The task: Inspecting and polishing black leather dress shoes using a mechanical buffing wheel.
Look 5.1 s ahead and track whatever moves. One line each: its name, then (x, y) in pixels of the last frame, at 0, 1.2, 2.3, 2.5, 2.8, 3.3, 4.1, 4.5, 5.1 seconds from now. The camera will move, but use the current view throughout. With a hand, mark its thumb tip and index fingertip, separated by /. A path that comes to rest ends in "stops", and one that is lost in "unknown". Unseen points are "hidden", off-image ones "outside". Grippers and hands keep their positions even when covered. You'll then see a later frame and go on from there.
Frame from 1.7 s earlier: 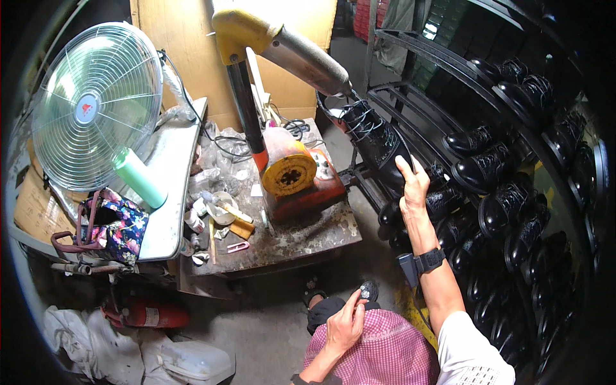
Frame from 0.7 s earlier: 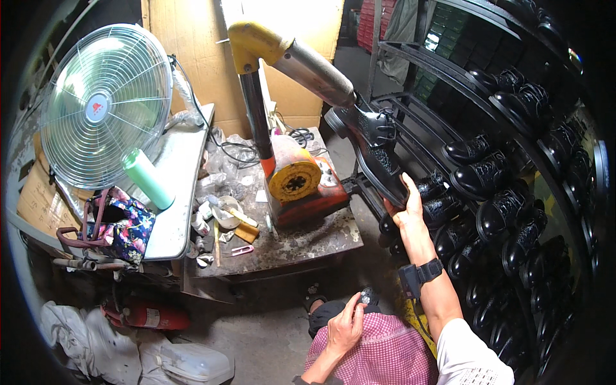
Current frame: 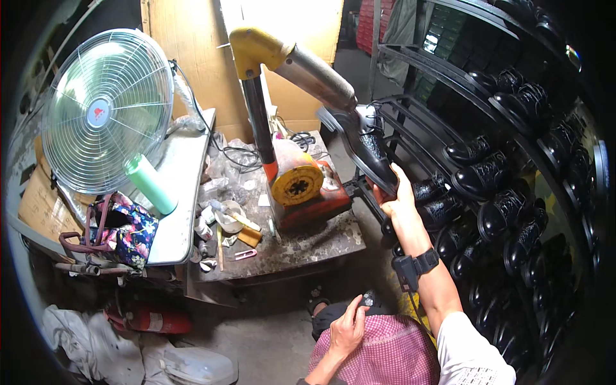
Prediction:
black leather dress shoe: (366, 146) (361, 134) (424, 296) (429, 321) (433, 305) (406, 195) (363, 128) (377, 197) (448, 359)
left hand: (362, 309)/(358, 296) (361, 309)/(358, 296) (351, 306)/(350, 294) (351, 302)/(350, 290) (360, 302)/(359, 290) (363, 306)/(363, 295) (364, 309)/(364, 297) (357, 309)/(358, 297) (352, 302)/(351, 290)
right hand: (394, 162)/(380, 166) (381, 147)/(366, 148) (454, 318)/(466, 302) (458, 337)/(464, 325) (464, 322)/(475, 306) (434, 212)/(450, 191) (383, 136)/(400, 117) (419, 209)/(426, 195) (454, 379)/(450, 378)

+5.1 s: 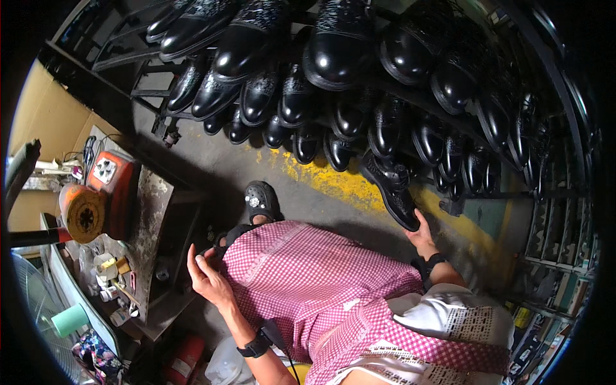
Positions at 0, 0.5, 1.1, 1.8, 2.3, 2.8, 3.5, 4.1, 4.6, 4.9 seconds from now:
black leather dress shoe: (393, 189) (358, 162) (363, 165) hidden hidden hidden hidden hidden hidden hidden
black leather dress shoe: hidden (395, 165) (397, 166) (409, 185) (261, 216) (207, 265) (87, 175) (61, 137) (76, 130) (96, 123)
left hand: (198, 256)/(191, 243) (198, 254)/(192, 243) (204, 256)/(198, 244) (218, 242)/(210, 234) (179, 263)/(181, 237) (163, 287)/(164, 259) (209, 258)/(200, 246) stops
right hand: (415, 209)/(411, 209) (371, 167)/(369, 170) (403, 160)/(398, 163) (418, 217)/(417, 208) (354, 195)/(343, 165) (272, 234)/(241, 189) (116, 153)/(102, 113) (73, 121)/(72, 83) (91, 109)/(100, 71) (123, 95)/(131, 79)

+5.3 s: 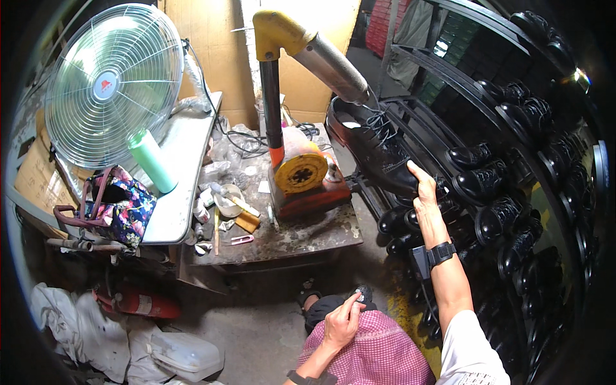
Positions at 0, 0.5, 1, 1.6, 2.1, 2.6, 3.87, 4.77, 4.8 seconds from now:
black leather dress shoe: (375, 146) (368, 145) (365, 142) (374, 144) (370, 141) (440, 250) (523, 362) (485, 339) (483, 339)
right hand: (410, 164)/(406, 163) (405, 163)/(399, 162) (403, 159)/(397, 161) (403, 161)/(389, 165) (394, 151)/(379, 154) (439, 286)/(426, 288) outside/(435, 377) (443, 353)/(429, 360) (444, 354)/(430, 360)

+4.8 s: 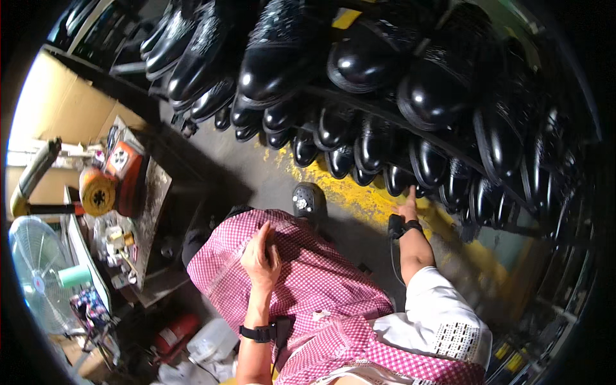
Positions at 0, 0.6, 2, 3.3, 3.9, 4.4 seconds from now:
black leather dress shoe: (398, 179) (381, 182) hidden hidden hidden hidden
black leather dress shoe: (423, 191) (433, 208) (112, 237) (80, 152) (71, 149) (72, 143)
left hand: (269, 244)/(266, 224) (281, 241)/(275, 220) (187, 250)/(178, 239) (198, 246)/(191, 237) stops
right hand: (411, 184)/(406, 194) (441, 220)/(436, 220) (229, 193)/(230, 160) (118, 119)/(124, 105) (96, 129)/(97, 97) (97, 125)/(100, 94)

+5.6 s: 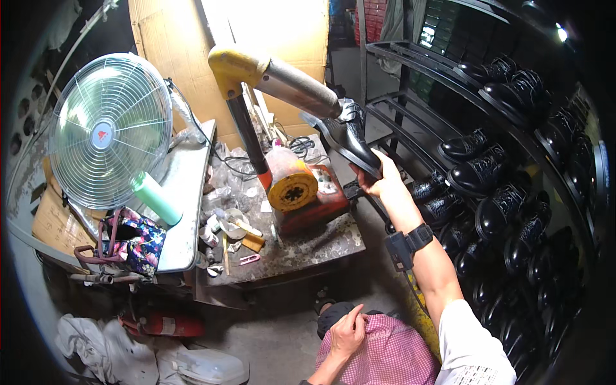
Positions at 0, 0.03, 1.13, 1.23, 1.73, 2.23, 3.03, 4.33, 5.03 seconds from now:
black leather dress shoe: (346, 138) (347, 137) (417, 256) (422, 274) (420, 300) (408, 229) (384, 167) (435, 339) (458, 378)
left hand: (360, 314)/(361, 305) (360, 314)/(361, 306) (354, 314)/(356, 305) (354, 313)/(355, 303) (369, 303)/(357, 284) (356, 318)/(355, 306) (353, 317)/(354, 308) (414, 317)/(417, 302) (405, 331)/(408, 317)
right hand: (372, 149)/(359, 154) (370, 147)/(358, 152) (445, 293)/(429, 297) (453, 310)/(437, 311) (460, 322)/(452, 309) (446, 253)/(445, 240) (420, 183)/(416, 181) (462, 358)/(464, 328) outside

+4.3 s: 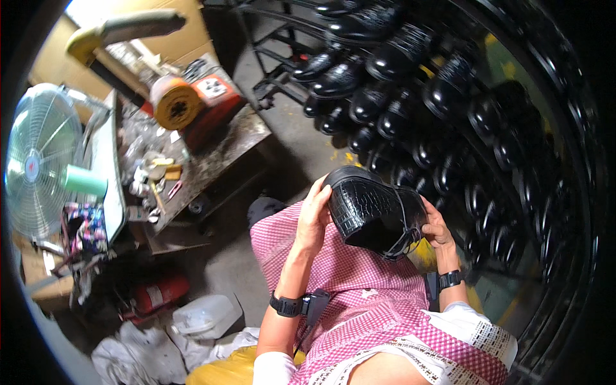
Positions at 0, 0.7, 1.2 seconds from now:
black leather dress shoe: (377, 212) (441, 256) (435, 231)
left hand: (326, 186)/(332, 170) (342, 208)/(340, 193) (354, 210)/(356, 198)
right hand: (422, 231)/(415, 196) (440, 275)/(437, 270) (449, 237)/(445, 244)

